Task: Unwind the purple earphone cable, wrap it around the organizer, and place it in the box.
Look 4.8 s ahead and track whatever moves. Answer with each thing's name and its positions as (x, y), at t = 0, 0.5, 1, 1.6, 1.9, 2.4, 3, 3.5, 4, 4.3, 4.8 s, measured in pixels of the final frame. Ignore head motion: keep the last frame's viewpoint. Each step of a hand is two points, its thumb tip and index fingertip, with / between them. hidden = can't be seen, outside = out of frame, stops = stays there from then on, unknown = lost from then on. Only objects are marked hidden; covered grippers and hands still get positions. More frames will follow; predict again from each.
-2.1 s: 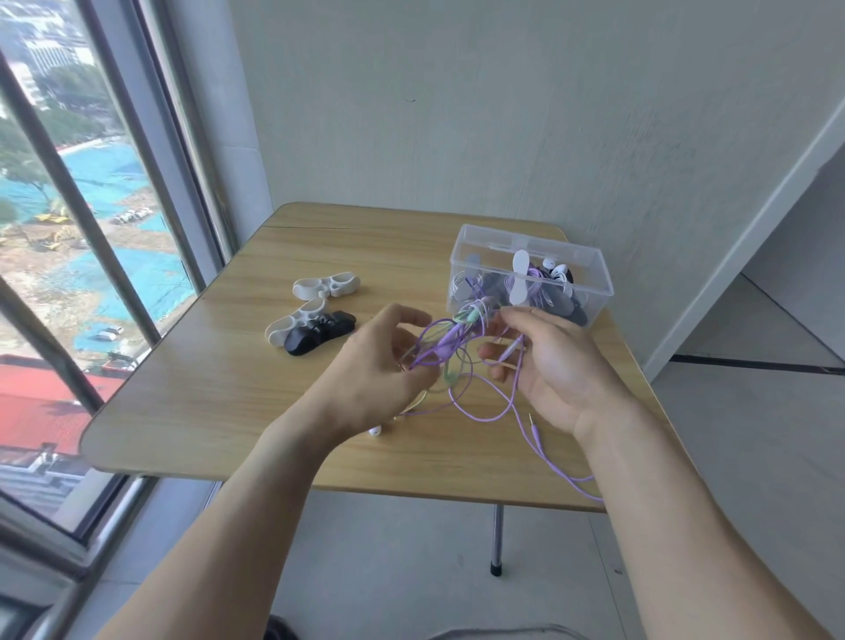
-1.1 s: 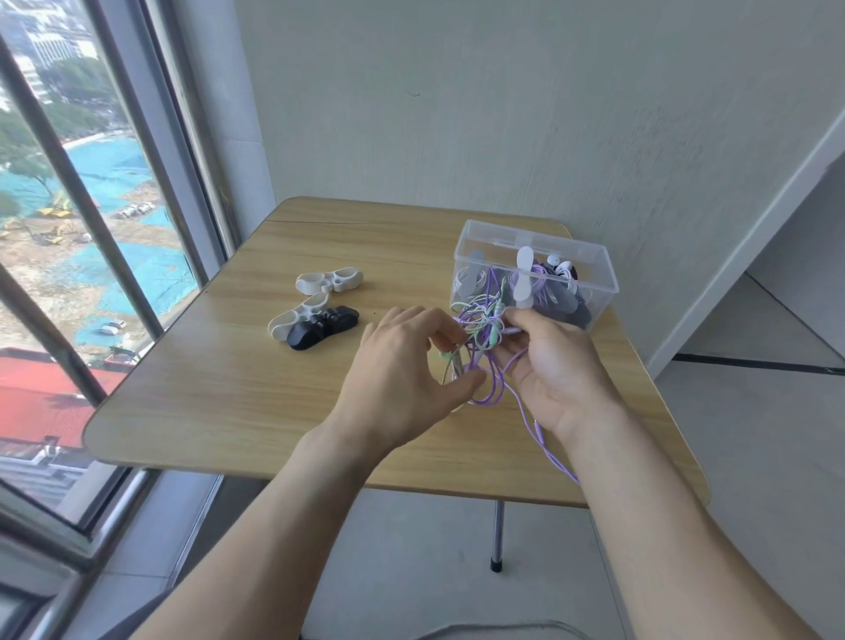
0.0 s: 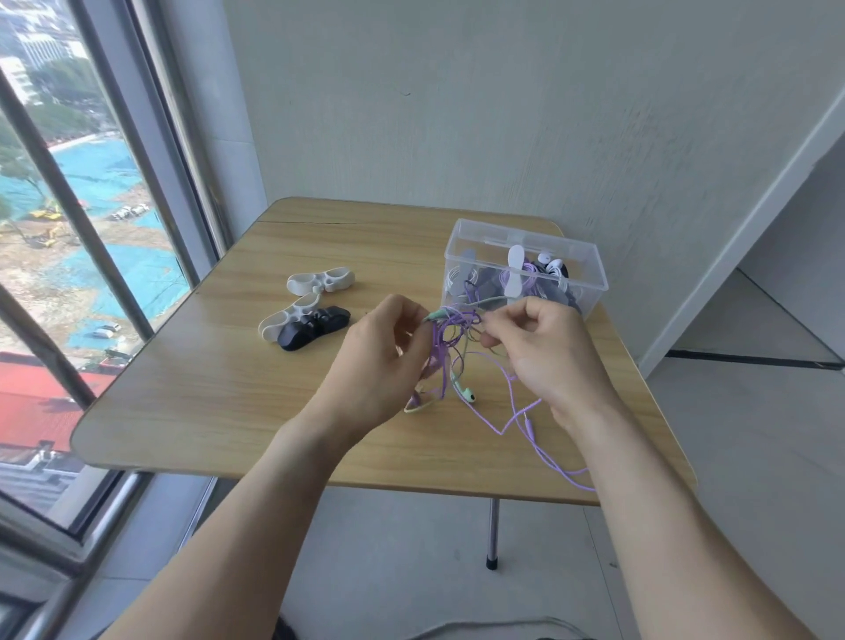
tangled purple and green earphones: (456, 351) (442, 373) (432, 381) (426, 390) (423, 386) (430, 399) (424, 393) (425, 394) (435, 386) (439, 382) (436, 389)
left hand: (428, 325)/(429, 334) (430, 314)/(434, 334) (412, 308)/(396, 355) (424, 311)/(402, 353) (420, 298)/(404, 342) (434, 353)/(414, 372) (409, 336)/(406, 369) (415, 341)/(409, 346) (417, 355)/(414, 351) (439, 352)/(426, 318) (431, 348)/(429, 358)
right hand: (488, 322)/(486, 331) (453, 349)/(463, 343) (448, 358)/(434, 351) (423, 363)/(431, 356) (436, 361)/(425, 346) (441, 375)/(437, 368) (440, 355)/(446, 358) (430, 380)/(447, 365) (446, 340)/(448, 354) (447, 338)/(444, 346) (459, 356)/(437, 355)

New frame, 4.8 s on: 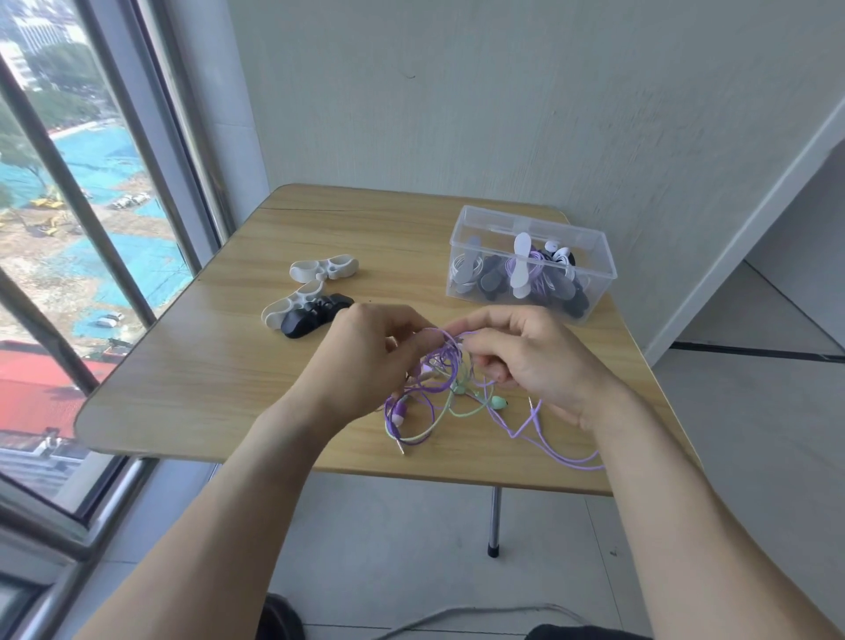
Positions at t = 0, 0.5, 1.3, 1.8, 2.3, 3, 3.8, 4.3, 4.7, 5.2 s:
tangled purple and green earphones: (442, 377) (449, 386) (446, 378) (442, 373) (446, 375) (449, 379) (453, 375) (455, 376) (452, 373) (454, 365)
left hand: (437, 336)/(435, 346) (445, 338)/(444, 346) (423, 343)/(432, 344) (424, 332)/(436, 320) (432, 339)/(450, 324) (425, 357)/(428, 351) (446, 356)/(445, 340) (443, 353)/(448, 347) (425, 334)/(429, 330) (449, 317)/(452, 320)
right hand: (466, 344)/(443, 343) (460, 342)/(453, 338) (468, 341)/(456, 345) (453, 339)/(443, 328) (442, 335)/(449, 337) (450, 354)/(445, 344) (454, 337)/(459, 336) (462, 338)/(468, 346) (478, 332)/(491, 354) (475, 311)/(479, 336)

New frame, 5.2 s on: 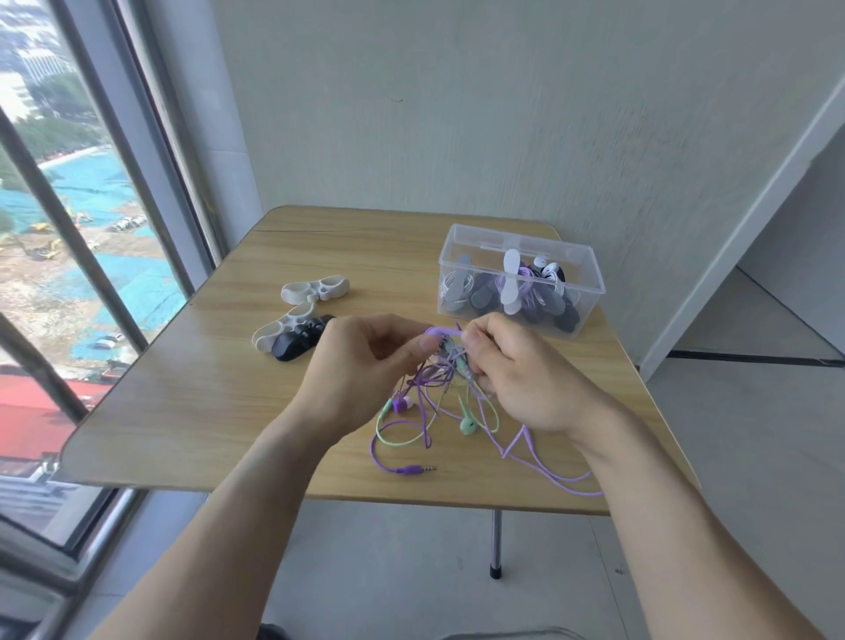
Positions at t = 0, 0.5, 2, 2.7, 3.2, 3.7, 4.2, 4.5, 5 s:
tangled purple and green earphones: (442, 385) (437, 390) (421, 370) (423, 384) (445, 356) (433, 366) (424, 356) (421, 362) (437, 353)
left hand: (435, 337)/(439, 340) (433, 355)/(446, 330) (418, 330)/(428, 316) (429, 342)/(401, 340) (406, 329)/(386, 337) (443, 350)/(438, 349) (411, 327)/(415, 336) (395, 314)/(405, 331) (384, 304)/(400, 284)
right hand: (462, 330)/(466, 355) (449, 303)/(448, 313) (522, 288)/(519, 308) (439, 344)/(436, 341) (501, 301)/(495, 315) (448, 321)/(445, 336) (440, 328)/(449, 336) (445, 332)/(449, 338) (470, 315)/(468, 320)

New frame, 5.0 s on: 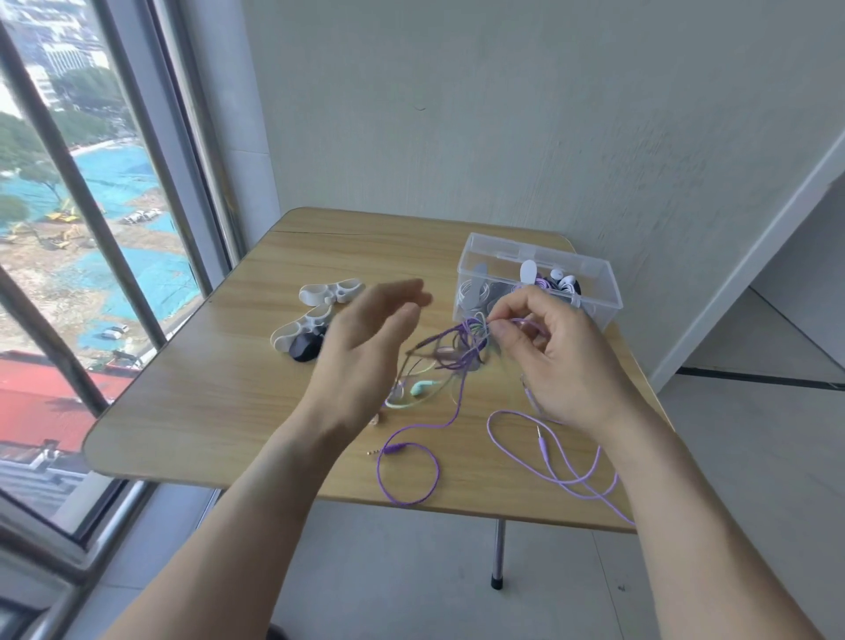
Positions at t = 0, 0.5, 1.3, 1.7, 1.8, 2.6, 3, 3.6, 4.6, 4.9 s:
tangled purple and green earphones: (457, 362) (487, 376) (474, 392) (465, 400) (465, 401) (467, 411) (462, 410) (457, 419) (466, 405) (466, 405)
left hand: (407, 310)/(424, 292) (474, 374)/(482, 352) (469, 356)/(466, 363) (449, 345)/(469, 339) (452, 351)/(470, 347) (443, 385)/(439, 384) (448, 360)/(437, 359) (457, 367)/(440, 367) stops
right hand: (491, 325)/(489, 331) (518, 314)/(515, 317) (488, 332)/(487, 338) (470, 345)/(469, 352) (471, 346)/(470, 352) (464, 359)/(466, 363) (478, 354)/(460, 359) (465, 363)/(464, 369) (494, 344)/(492, 356) (490, 341)/(492, 356)

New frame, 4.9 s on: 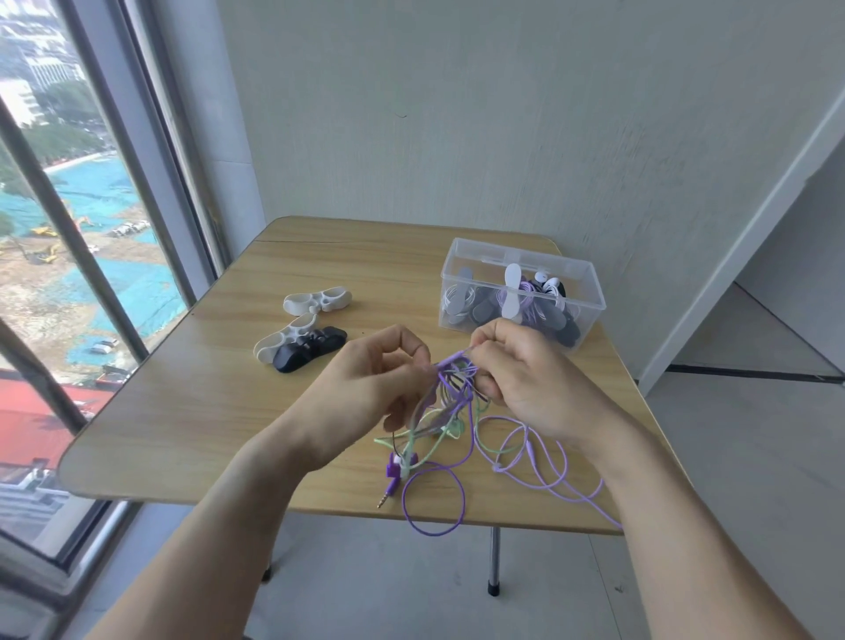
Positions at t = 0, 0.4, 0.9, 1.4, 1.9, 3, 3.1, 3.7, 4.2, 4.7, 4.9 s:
tangled purple and green earphones: (449, 412) (437, 421) (420, 418) (430, 406) (427, 390) (432, 378) (429, 379) (433, 393) (431, 397) (438, 410) (437, 407)
left hand: (441, 372)/(424, 377) (434, 380)/(445, 376) (398, 384)/(411, 391) (434, 351)/(425, 381) (414, 326)/(431, 351) (413, 332)/(414, 343) (407, 330)/(409, 341) (410, 341)/(408, 352) (413, 344)/(407, 354) (421, 348)/(423, 356) (420, 346)/(428, 360)
right hand: (472, 346)/(474, 361) (435, 359)/(458, 376) (434, 346)/(438, 370) (455, 351)/(447, 341) (444, 354)/(445, 358) (465, 322)/(455, 349) (468, 322)/(450, 340) (448, 360)/(454, 359) (459, 345)/(456, 350) (455, 357)/(438, 367) (463, 353)/(456, 360)

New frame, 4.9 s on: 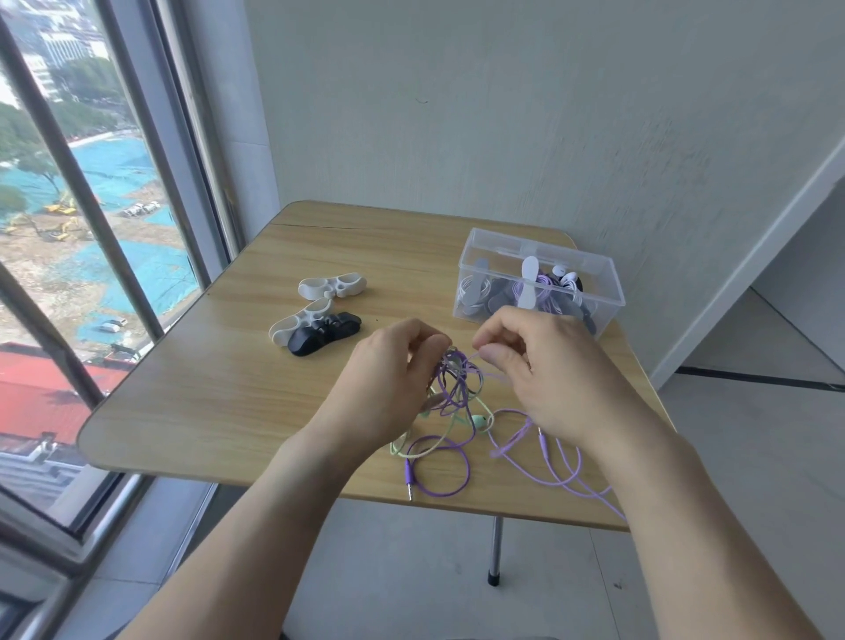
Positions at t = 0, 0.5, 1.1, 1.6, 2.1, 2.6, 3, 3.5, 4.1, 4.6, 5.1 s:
tangled purple and green earphones: (453, 396) (455, 397) (448, 402) (444, 405) (453, 391) (465, 407) (460, 401) (448, 384) (437, 375) (446, 357) (460, 378)
left hand: (439, 335)/(445, 349) (444, 337)/(438, 360) (439, 330)/(433, 362) (439, 338)/(435, 377) (469, 364)/(463, 361) (455, 378)/(448, 382) (447, 361)/(448, 364) (431, 335)/(420, 340) (433, 327)/(412, 323) (435, 329)/(427, 331) (444, 357)/(458, 354)
right hand: (481, 344)/(474, 350) (477, 356)/(474, 365) (455, 378)/(472, 358) (445, 380)/(459, 361) (446, 376)/(460, 343) (484, 363)/(467, 367) (470, 354)/(472, 374) (489, 347)/(482, 357) (467, 334)/(471, 349) (521, 291)/(507, 297) (512, 295)/(500, 317)

